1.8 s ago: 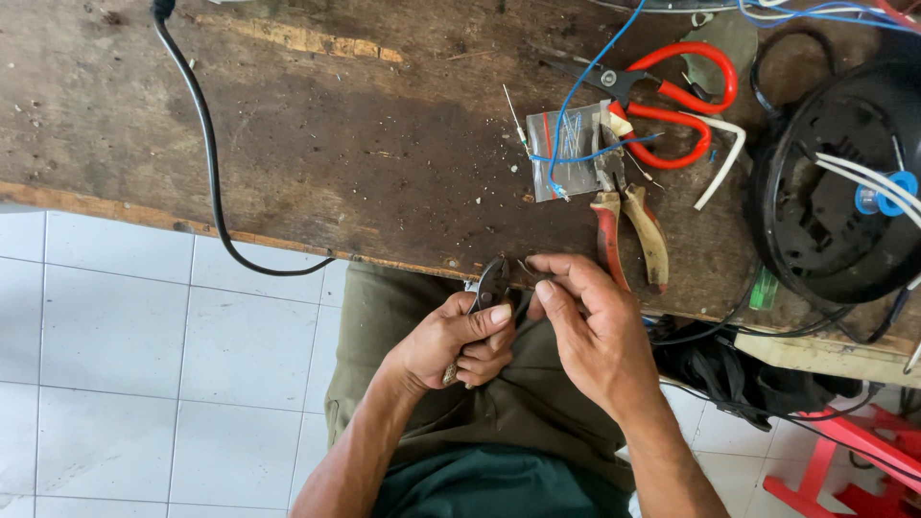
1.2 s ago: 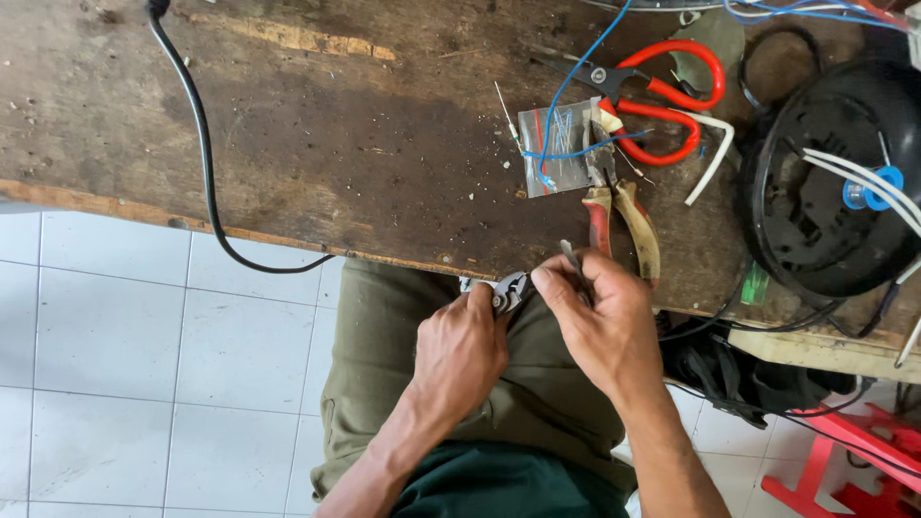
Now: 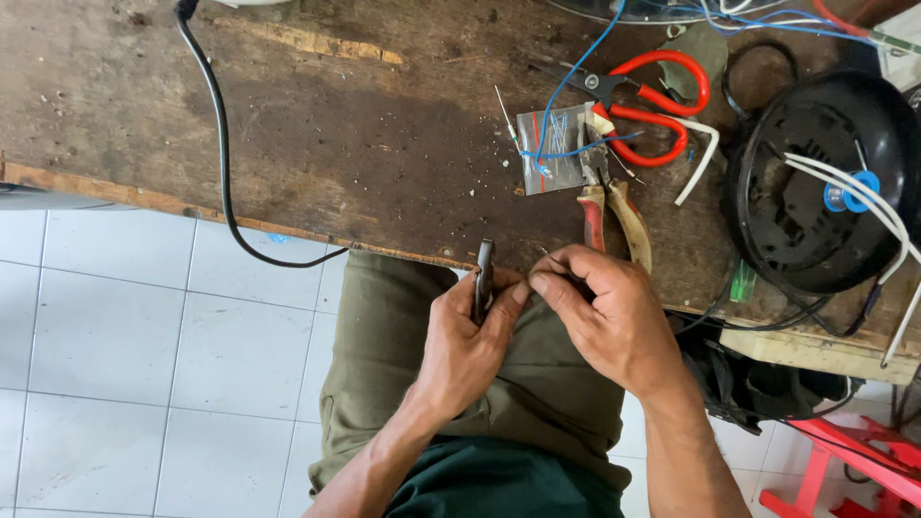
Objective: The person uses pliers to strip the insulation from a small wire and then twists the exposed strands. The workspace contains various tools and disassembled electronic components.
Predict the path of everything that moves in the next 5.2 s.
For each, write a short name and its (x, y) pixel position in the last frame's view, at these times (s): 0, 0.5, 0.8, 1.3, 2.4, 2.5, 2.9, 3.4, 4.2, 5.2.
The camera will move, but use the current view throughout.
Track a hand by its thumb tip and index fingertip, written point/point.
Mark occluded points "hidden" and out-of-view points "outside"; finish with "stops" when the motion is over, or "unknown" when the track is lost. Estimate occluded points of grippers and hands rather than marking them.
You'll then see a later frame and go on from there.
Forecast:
dark cutting pliers with cord-wrapped handles: (482, 291) (475, 288) (468, 281) (469, 277) (499, 295) (499, 296) (502, 297) (507, 310) (512, 332) (505, 312)
thin metal tweezers: (573, 279) (567, 276) (566, 278) (567, 280) (566, 264) (567, 265) (562, 268) (578, 275) (591, 287) hidden
left hand: (523, 288)/(530, 295) (517, 286)/(519, 292) (519, 279)/(521, 294) (511, 282)/(514, 292) (506, 310)/(516, 285) (504, 311)/(510, 280) (492, 324)/(510, 294) (518, 326)/(521, 330) (531, 349)/(538, 349) (520, 324)/(503, 329)
right hand: (532, 267)/(535, 284) (529, 266)/(530, 282) (536, 273)/(524, 279) (531, 278)/(520, 280) (531, 266)/(524, 268) (532, 265)/(528, 272) (526, 268)/(530, 267) (534, 281)/(526, 279) (544, 303)/(533, 299) (534, 295)/(523, 281)

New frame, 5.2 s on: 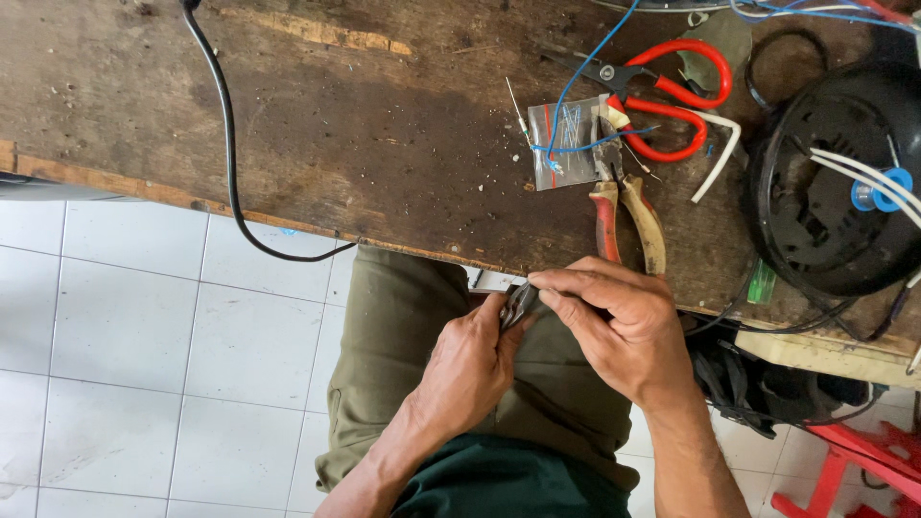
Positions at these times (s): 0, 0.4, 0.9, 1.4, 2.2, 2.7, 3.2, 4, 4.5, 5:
dark cutting pliers with cord-wrapped handles: (512, 309) (512, 309) (513, 309) (502, 299) (504, 303) (504, 302) (503, 302) (506, 301) (496, 304) (495, 303)
thin metal tweezers: hidden hidden hidden hidden hidden (548, 278) (533, 287) (537, 279) (540, 275) (528, 283)
left hand: (527, 321)/(510, 326) (528, 321)/(510, 325) (528, 322)/(513, 323) (499, 319)/(490, 315) (489, 324)/(488, 317) (515, 311)/(509, 310) (519, 307)/(510, 312) (503, 321)/(497, 300) (525, 309)/(519, 326) (521, 317)/(520, 337)
right hand: (542, 293)/(531, 279) (540, 291)/(530, 278) (541, 291)/(531, 277) (556, 301)/(537, 282) (555, 321)/(528, 276) (561, 285)/(557, 270) (545, 294)/(532, 278) (547, 290)/(524, 274) (557, 283)/(542, 267) (545, 285)/(523, 275)

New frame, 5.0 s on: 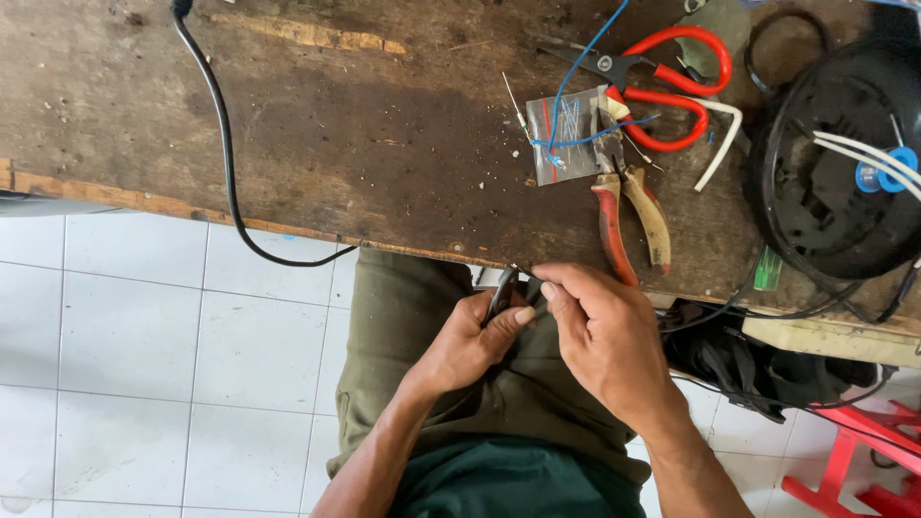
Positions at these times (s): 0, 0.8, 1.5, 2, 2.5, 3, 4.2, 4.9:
dark cutting pliers with cord-wrapped handles: (499, 299) (503, 298) (519, 305) (533, 290) (516, 238) (499, 236) (522, 281) (531, 327)
thin metal tweezers: (532, 278) (554, 272) (572, 266) (596, 223) (622, 224) (616, 240) (676, 354) (703, 408)
tiny brass-colored wire piece: hidden hidden hidden hidden hidden (569, 231) (603, 303) hidden
left hand: (526, 312)/(526, 332) (527, 307)/(514, 320) (521, 323)/(510, 316) (555, 296)/(539, 305) (561, 223)/(572, 244) (553, 227)/(555, 233) (591, 293)/(586, 290) (614, 339)/(605, 338)
right hand: (549, 279)/(527, 270) (556, 285)/(528, 264) (546, 277)/(543, 285) (580, 227)/(564, 239) (603, 225)/(587, 226) (592, 241)/(584, 232) (630, 330)/(612, 314) (654, 384)/(629, 372)

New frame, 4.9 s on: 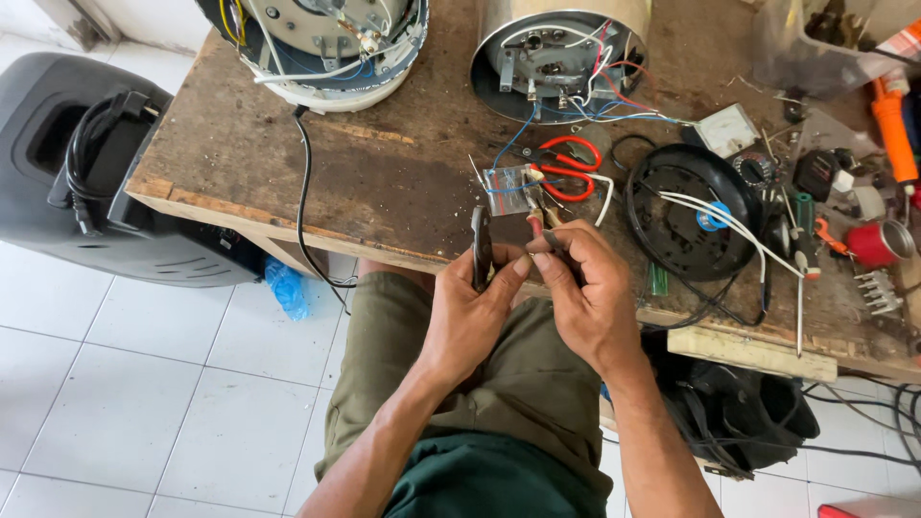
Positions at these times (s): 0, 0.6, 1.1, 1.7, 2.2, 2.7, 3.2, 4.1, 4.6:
dark cutting pliers with cord-wrapped handles: (482, 256) (482, 263) (487, 267) (485, 272) (487, 276) (480, 267) (473, 264) (443, 237) (442, 230)
thin metal tweezers: (564, 259) (585, 303) (585, 308) (589, 304) (588, 309) (584, 301) (568, 273) (557, 220) hidden
left hand: (528, 256)/(526, 265) (527, 269)/(530, 283) (535, 281)/(536, 291) (544, 287)/(540, 290) (533, 277)/(536, 287) (529, 273)/(532, 280) (523, 270)/(522, 271) (484, 236)/(484, 238) (475, 223)/(479, 232)
right hand: (537, 246)/(526, 245) (551, 280)/(541, 259) (552, 281)/(535, 271) (556, 283)/(544, 273) (553, 288)/(540, 279) (547, 284)/(538, 271) (537, 260)/(526, 253) (549, 233)/(547, 213) (532, 214)/(525, 200)

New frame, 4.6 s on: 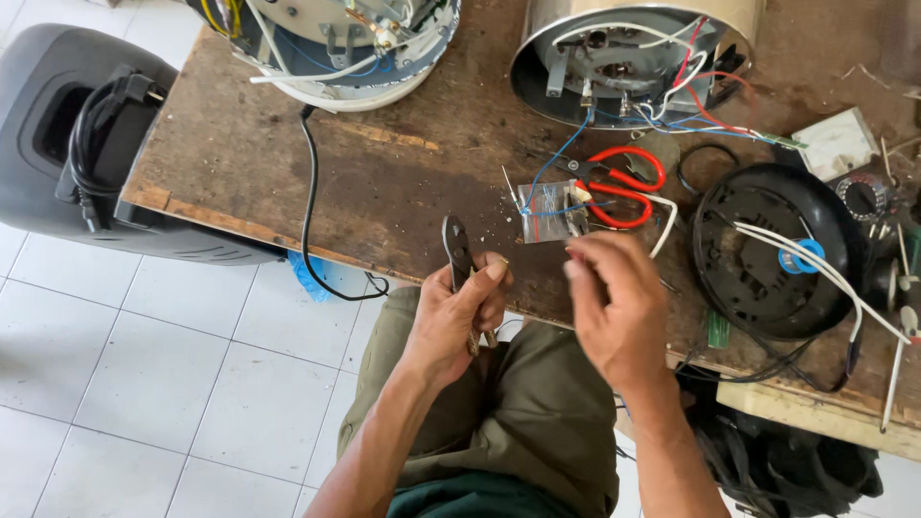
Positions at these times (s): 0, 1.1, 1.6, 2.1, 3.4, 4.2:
dark cutting pliers with cord-wrapped handles: (462, 266) (468, 273) (464, 285) (479, 304) (464, 281) (466, 281)
left hand: (502, 262)/(506, 270) (516, 277)/(516, 274) (511, 284)/(514, 269) (519, 294)/(524, 263) (506, 277)/(510, 290) (514, 280)/(517, 274)
right hand: (573, 258)/(565, 240) (530, 265)/(519, 260) (522, 265)/(513, 259) (531, 263)/(526, 259) (516, 277)/(507, 268) (522, 268)/(523, 266)

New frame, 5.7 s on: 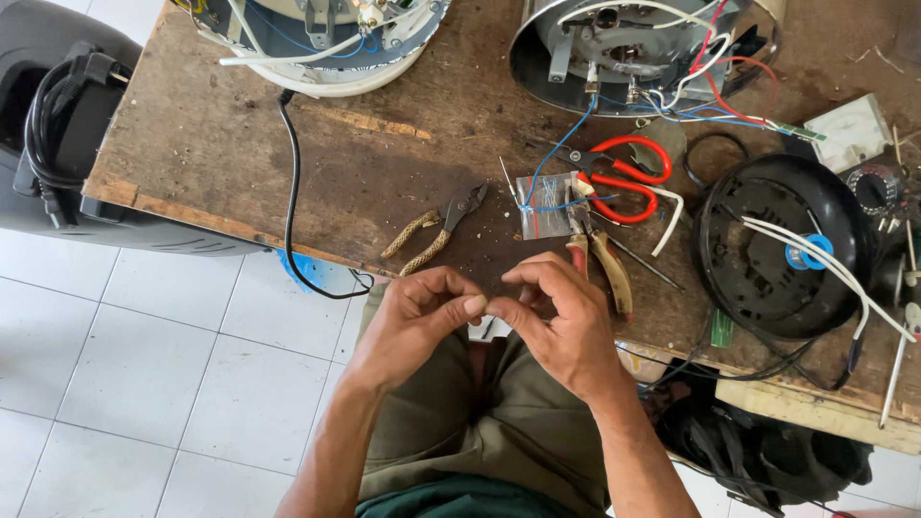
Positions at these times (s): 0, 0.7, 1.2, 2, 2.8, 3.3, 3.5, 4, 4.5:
long-nose pliers with red and cream handles: (589, 240) (587, 246) (572, 297) (520, 327) (523, 327) (527, 336) (525, 350) (515, 362) (516, 369)
tiny brass-colored wire piece: (486, 302) (495, 270) (503, 257) (499, 254) (498, 261) (507, 269) hidden hidden hidden
left hand: (486, 301)/(487, 303) (481, 267)/(493, 269) (490, 263)/(500, 258) (490, 265)/(498, 255) (486, 272)/(497, 258) (494, 284)/(505, 269) (494, 289)/(514, 282) (492, 293)/(509, 304) (498, 296)/(504, 308)
right hand: (489, 298)/(506, 279) (573, 268)/(597, 264) (579, 317)/(552, 310) (505, 358)/(505, 356) (506, 358)/(506, 347) (490, 366)/(496, 332) (497, 377)/(494, 363) (489, 385)/(486, 380) (496, 388)/(487, 380)

